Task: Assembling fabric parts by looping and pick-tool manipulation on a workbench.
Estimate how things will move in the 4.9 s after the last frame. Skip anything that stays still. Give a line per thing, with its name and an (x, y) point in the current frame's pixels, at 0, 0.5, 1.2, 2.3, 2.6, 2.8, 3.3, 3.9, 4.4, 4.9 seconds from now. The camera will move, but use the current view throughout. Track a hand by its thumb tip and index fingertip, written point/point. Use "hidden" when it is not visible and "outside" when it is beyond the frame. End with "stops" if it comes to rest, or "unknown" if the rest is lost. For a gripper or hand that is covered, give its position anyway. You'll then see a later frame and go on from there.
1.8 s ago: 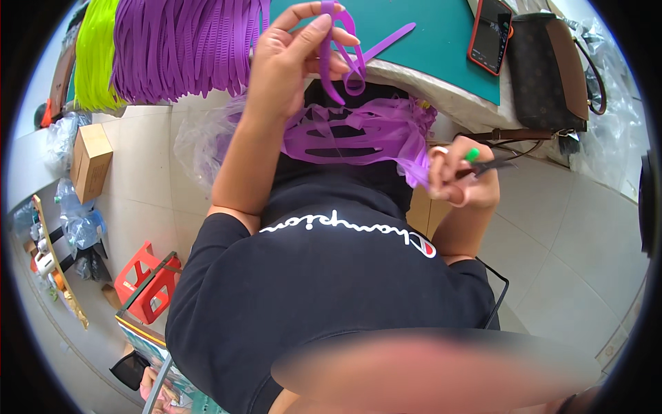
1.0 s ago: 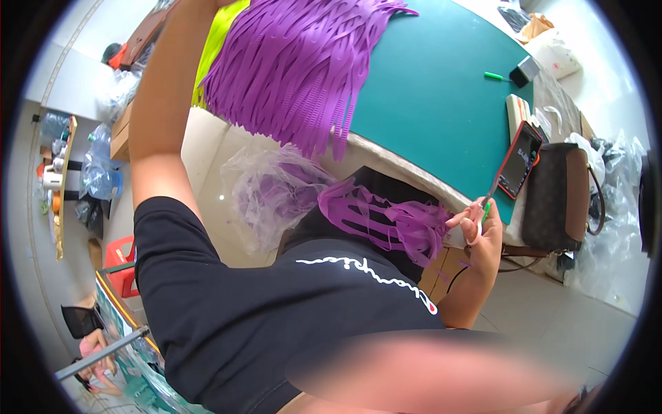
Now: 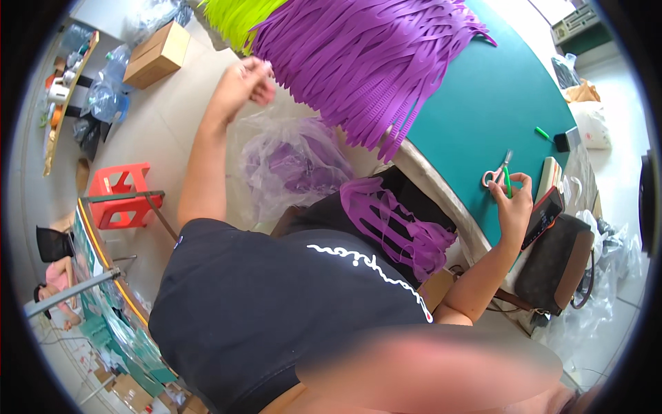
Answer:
green-handled pick tool: (507, 180) (427, 247) (449, 229) (473, 242) (471, 245) (470, 244) (451, 258) (565, 271) (439, 274) (441, 244)
purple silicone strap: (391, 221) (393, 220) (415, 209) (420, 203) (419, 201) (420, 201) (415, 203) (416, 243) (425, 196) (420, 189)
purple silicone strap: (379, 232) (379, 231) (400, 207) (403, 192) (402, 191) (402, 190) (398, 192) (398, 263) (411, 184) (404, 183)
left hand: (276, 70)/(278, 77) (364, 201)/(364, 181) (417, 206)/(432, 165) (433, 212)/(437, 204) (432, 212)/(436, 203) (433, 213)/(437, 204) (428, 218)/(433, 207) (393, 264)/(402, 256) (435, 203)/(433, 200) (429, 203)/(427, 198)
right hand: (497, 179)/(510, 180) (424, 254)/(434, 243) (439, 232)/(442, 221) (463, 228)/(456, 220) (460, 230)/(453, 223) (459, 230)/(452, 223) (448, 229)/(450, 224) (559, 249)/(554, 242) (430, 237)/(440, 233) (432, 229)/(433, 229)

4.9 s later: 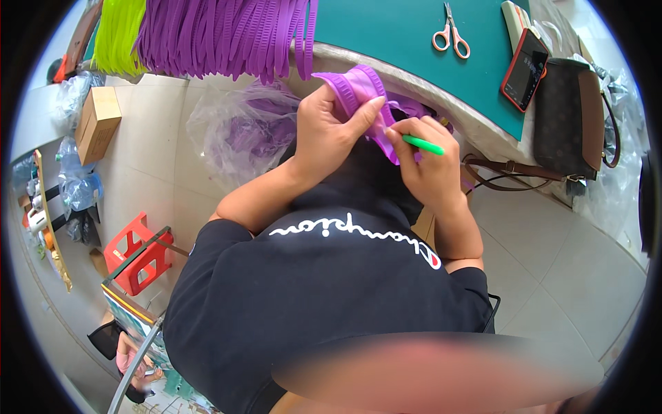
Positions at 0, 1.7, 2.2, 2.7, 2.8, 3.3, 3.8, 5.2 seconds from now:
green-handled pick tool: (420, 143) hidden hidden hidden hidden (494, 159) (483, 157) (559, 187)
purple silicone strap: (370, 91) (539, 158) (517, 126) (473, 77) (454, 80) (437, 92) (427, 98) (374, 75)
purple silicone strap: (343, 93) (351, 154) (397, 158) stops
left hand: (379, 100)/(374, 96) (313, 141)/(320, 108) (456, 107)/(459, 77) (462, 115)/(460, 110) (455, 117)/(454, 115) (421, 106)/(423, 106) (423, 124)/(425, 117) (335, 115)/(342, 114)

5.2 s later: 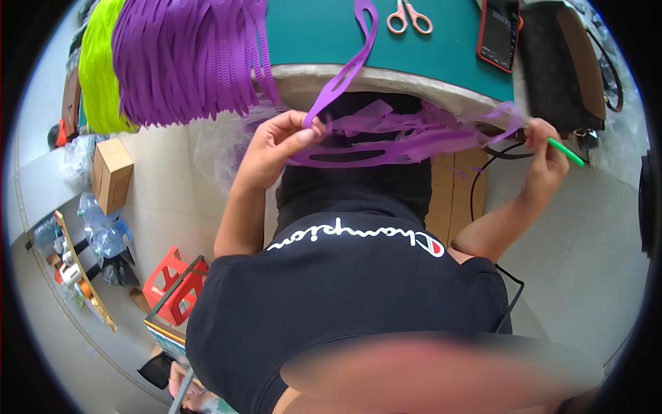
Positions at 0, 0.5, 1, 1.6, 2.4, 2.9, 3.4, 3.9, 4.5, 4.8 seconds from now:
green-handled pick tool: (563, 150) (471, 93) (493, 108) (393, 148) (414, 146) (406, 131) (404, 134) (427, 138) (418, 151) (419, 163)
purple silicone strap: (339, 81) outside hidden hidden hidden hidden hidden hidden hidden hidden
purple silicone strap: (357, 156) (357, 156) (357, 156) (332, 154) (325, 113) (339, 113) (354, 133) (345, 125) (339, 124) (350, 127)
right hand: (553, 132)/(546, 124) (428, 64)/(407, 68) (463, 86)/(447, 86) (382, 141)/(382, 130) (372, 140)/(391, 129) (368, 113)/(390, 111) (374, 105)/(376, 97) (386, 133)/(389, 125) (379, 134)/(384, 124) (392, 118)/(397, 111)

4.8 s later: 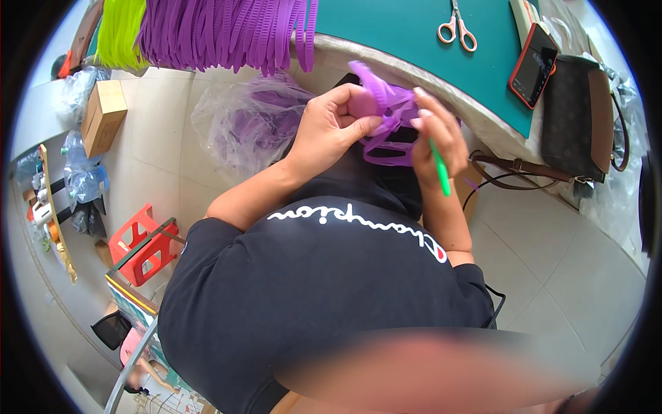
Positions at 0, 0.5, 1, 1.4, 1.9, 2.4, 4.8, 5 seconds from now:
green-handled pick tool: (440, 166) (602, 201) (421, 175) (413, 179) (428, 143) (577, 242) hidden hidden
purple silicone strap: (383, 112) (410, 140) (373, 103) (371, 100) (366, 97) (466, 141) (449, 61) (421, 44)
left hand: (377, 119)/(379, 103) (360, 130)/(361, 128) (372, 101)/(375, 103) (371, 97)/(373, 100) (369, 104)/(367, 101) (306, 90)/(307, 84) (447, 87)/(439, 82) (436, 96)/(438, 99)
right hand: (424, 115)/(431, 109) (587, 141)/(580, 137) (388, 136)/(397, 125) (385, 134)/(391, 127) (389, 115)/(409, 122) (591, 214)/(586, 211) unknown

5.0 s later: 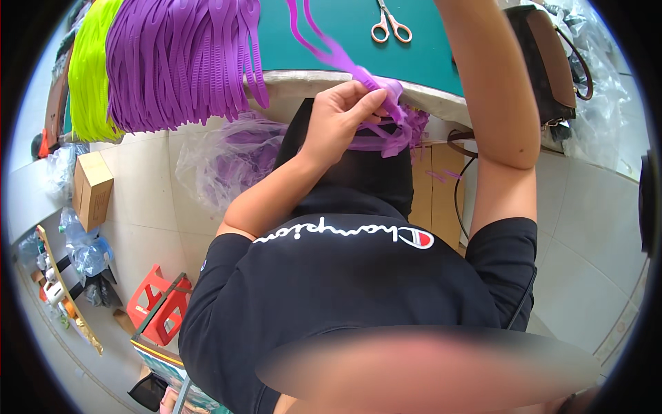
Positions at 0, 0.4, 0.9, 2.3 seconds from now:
green-handled pick tool: hidden (449, 107) (446, 118) (441, 158)
purple silicone strap: (341, 60) (331, 67) (335, 68) (335, 88)
left hand: (382, 96)/(386, 98) (375, 103)/(376, 91) (377, 106)/(377, 95) (300, 131)/(308, 114)

